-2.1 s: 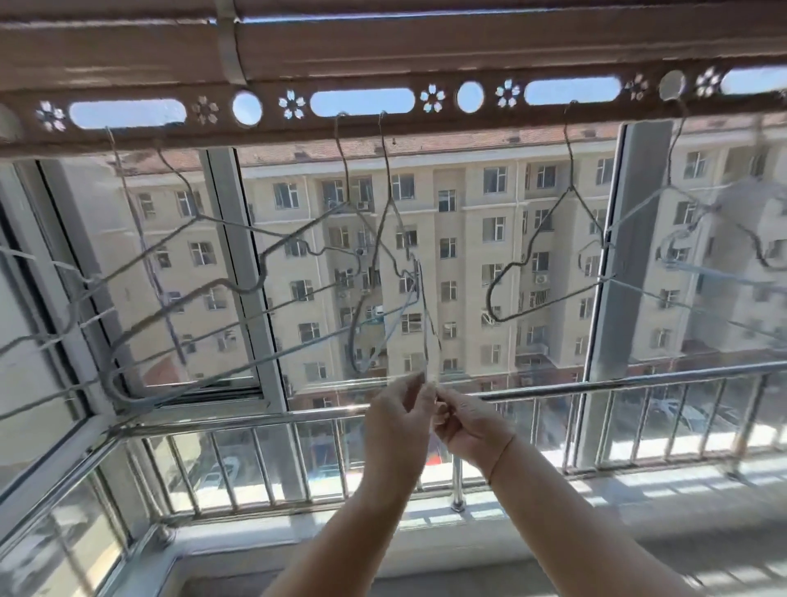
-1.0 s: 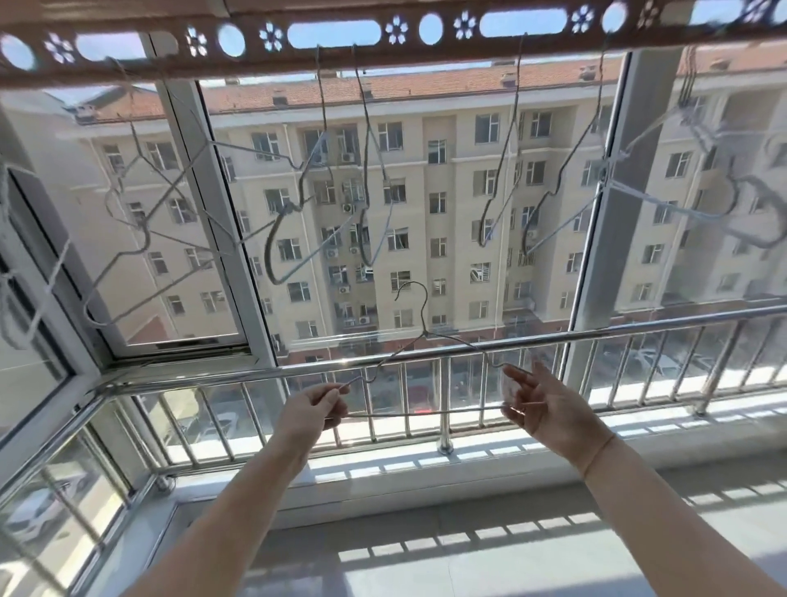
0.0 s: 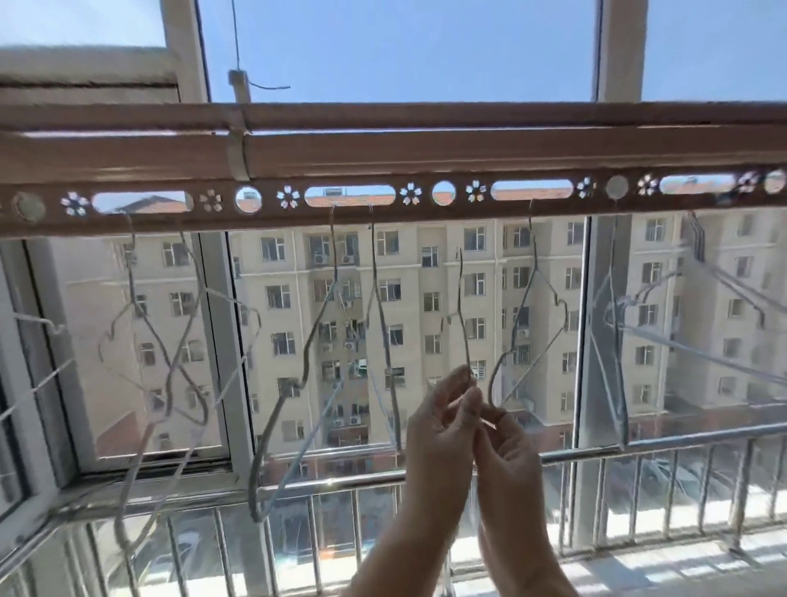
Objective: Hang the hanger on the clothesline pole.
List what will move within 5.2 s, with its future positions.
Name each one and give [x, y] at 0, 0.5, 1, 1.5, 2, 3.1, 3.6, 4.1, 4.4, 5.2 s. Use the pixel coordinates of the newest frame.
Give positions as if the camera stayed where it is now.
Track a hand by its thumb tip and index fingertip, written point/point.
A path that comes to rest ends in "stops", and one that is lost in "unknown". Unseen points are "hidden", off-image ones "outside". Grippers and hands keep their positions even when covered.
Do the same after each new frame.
thin gray wire hanger: [467, 351] [433, 326] [402, 307] [393, 303] [418, 325] stops
gray-lilac wire hanger: [701, 314] [701, 314] [701, 314] [701, 314] [701, 314] [701, 314] [701, 314] [701, 314] [701, 314] [772, 323]
left hand: [478, 397]/[476, 371] [455, 375]/[442, 339] [433, 361]/[419, 323] [431, 351]/[411, 318] [429, 381]/[390, 332] [647, 512]/[606, 468] outside outside [784, 384]/[766, 380] [699, 378]/[700, 370]
right hand: [468, 415]/[454, 400] [431, 401]/[417, 380] [403, 376]/[396, 365] [407, 361]/[393, 352] [464, 393]/[448, 380] [676, 455]/[658, 422] outside outside outside/[781, 304] [707, 275]/[690, 297]

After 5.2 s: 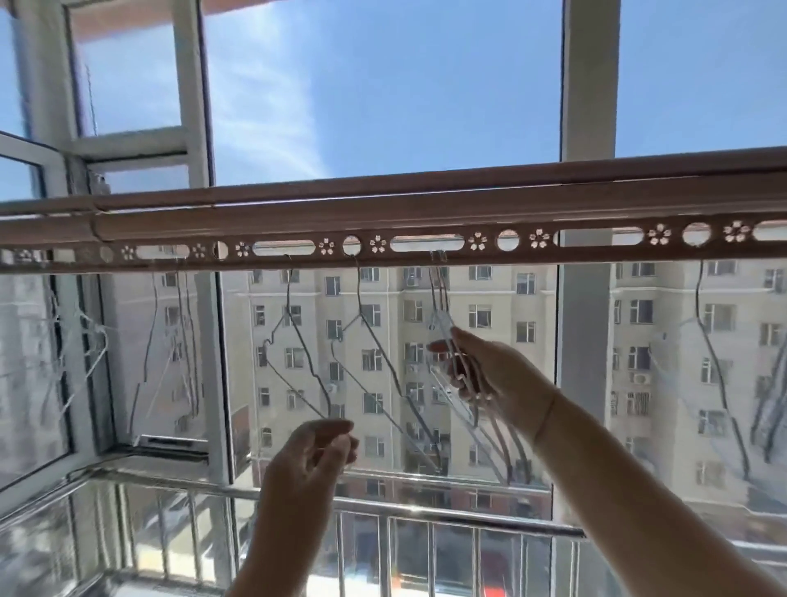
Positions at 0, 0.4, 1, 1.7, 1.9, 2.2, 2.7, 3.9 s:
gray-lilac wire hanger: [473, 394] [494, 377] [513, 403] [490, 555] [482, 583] [456, 579] [557, 596] [500, 408]
left hand: [348, 439]/[355, 432] [450, 304]/[459, 302] [421, 312]/[414, 296] [471, 493]/[492, 509] [495, 499]/[498, 504] [486, 514]/[492, 505] [495, 511]/[514, 509] [449, 341]/[460, 358]
right hand: [451, 333]/[428, 354] [473, 319]/[452, 347] [493, 350]/[479, 374] [477, 502]/[468, 524] [470, 520]/[462, 548] [520, 515]/[518, 516] [558, 531]/[548, 560] [470, 324]/[451, 333]

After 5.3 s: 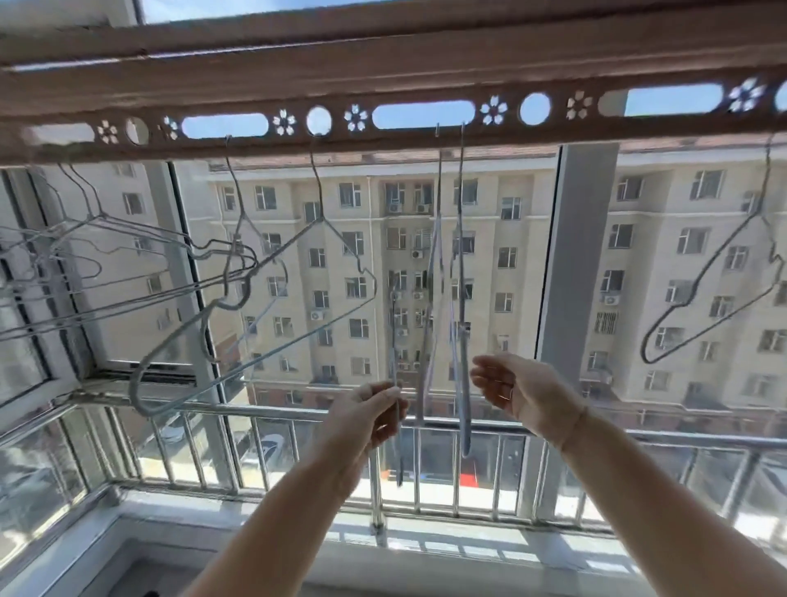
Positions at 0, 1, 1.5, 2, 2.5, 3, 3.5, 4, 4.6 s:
gray-lilac wire hanger: [462, 326] [462, 326] [462, 326] [438, 282] [499, 324] [482, 328] [480, 298] [478, 306] [476, 333]
dark gray wire hanger: [397, 369] [461, 492] [364, 465] [369, 490] [394, 387] [393, 360] [400, 284] [396, 279] [384, 284]
pale lilac wire hanger: [430, 314] [430, 314] [430, 314] [413, 275] [483, 318] [463, 324] [448, 297] [457, 306] [465, 328]
left hand: [395, 396]/[407, 393] [434, 434]/[441, 444] [393, 395]/[403, 402] [371, 414]/[385, 423] [389, 314]/[405, 319] [400, 292]/[415, 301] [409, 211]/[425, 221] [401, 212]/[412, 225] [336, 283]/[354, 285]
right hand: [489, 356]/[470, 366] [437, 445]/[431, 454] [448, 340]/[424, 349] [447, 312]/[417, 311] [465, 311]/[452, 321] [477, 317]/[459, 319] [486, 308]/[470, 310] [478, 308]/[460, 311] [463, 312]/[440, 315]

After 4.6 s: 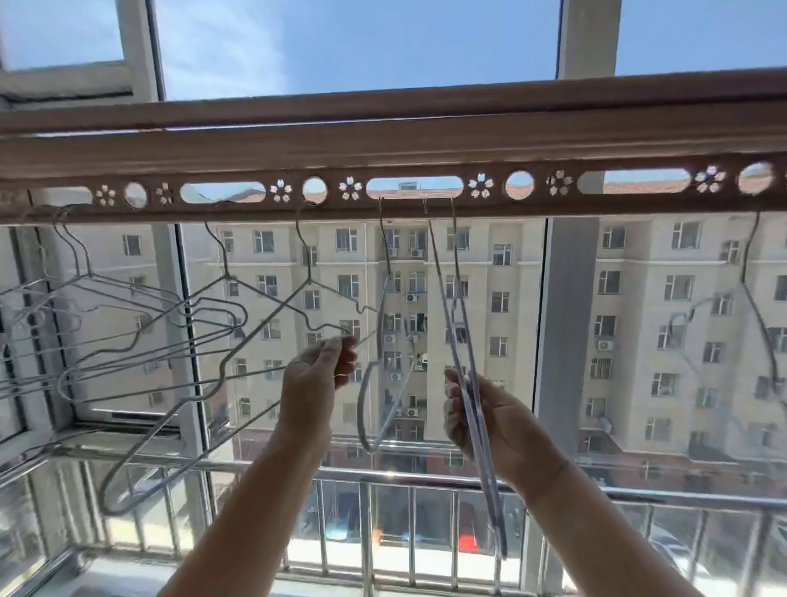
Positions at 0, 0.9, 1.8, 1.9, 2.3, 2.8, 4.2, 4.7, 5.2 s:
gray-lilac wire hanger: [475, 400] [495, 373] [481, 386] [481, 386] [481, 386] [481, 386] [481, 386] [481, 386] [486, 375]
pale lilac wire hanger: [462, 388] [470, 360] [448, 341] [440, 334] [429, 428] outside outside [528, 559] [558, 379]
left hand: [335, 342]/[353, 345] [455, 379]/[471, 395] [443, 359]/[447, 370] [438, 361]/[439, 370] [421, 441]/[425, 456] outside [425, 545]/[446, 546] [450, 467]/[474, 485] [469, 388]/[503, 408]
right hand: [461, 373]/[438, 376] [476, 380]/[463, 394] [484, 429]/[459, 437] [487, 432]/[460, 439] [491, 448]/[467, 457] [443, 503]/[414, 525] [444, 566]/[439, 566] [525, 533]/[496, 531] [553, 356]/[522, 359]

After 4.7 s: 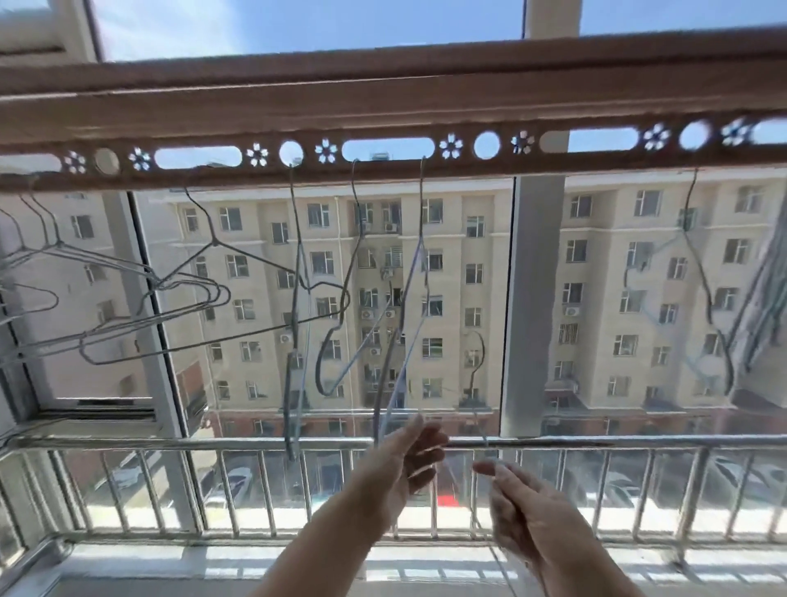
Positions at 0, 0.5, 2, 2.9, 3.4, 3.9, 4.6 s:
gray-lilac wire hanger: [406, 332] [445, 333] [397, 336] [403, 296] stops
pale lilac wire hanger: [492, 492] [522, 319] [436, 322] [786, 264] stops
left hand: [422, 421]/[445, 435] [436, 344]/[469, 362] [390, 358]/[408, 360] [613, 427]/[642, 443] [782, 428]/outside [704, 362]/[752, 378] outside
right hand: [491, 472]/[465, 473] [513, 309]/[486, 314] [434, 287]/[410, 297] [716, 416]/[677, 417] outside outside outside

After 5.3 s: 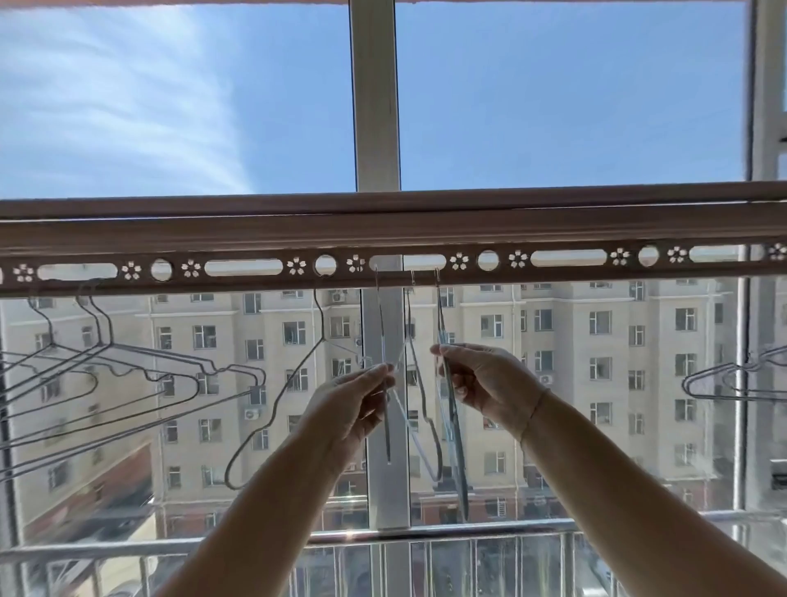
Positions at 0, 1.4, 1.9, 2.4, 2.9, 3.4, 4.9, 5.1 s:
blue-gray wire hanger: [385, 388] [382, 406] stops
light teal wire hanger: [454, 412] [410, 402] [423, 406] [437, 409] [440, 392] [441, 387] [414, 417] [417, 412]
pale green wire hanger: [449, 375] [455, 373] [465, 388] [464, 390] [471, 362] [470, 379] [455, 377] [450, 367]
left hand: [386, 375]/[396, 375] [391, 462]/[406, 470] [434, 498]/[452, 469] [441, 454]/[456, 467] [456, 434]/[470, 438] [448, 423]/[465, 427] [440, 456]/[453, 458] [434, 453]/[447, 456]
right hand: [438, 353]/[429, 357] [445, 338]/[435, 345] [448, 348]/[438, 355] [446, 350]/[434, 359] [445, 329]/[436, 340] [447, 341]/[438, 349] [445, 338]/[433, 346] [439, 331]/[430, 339]

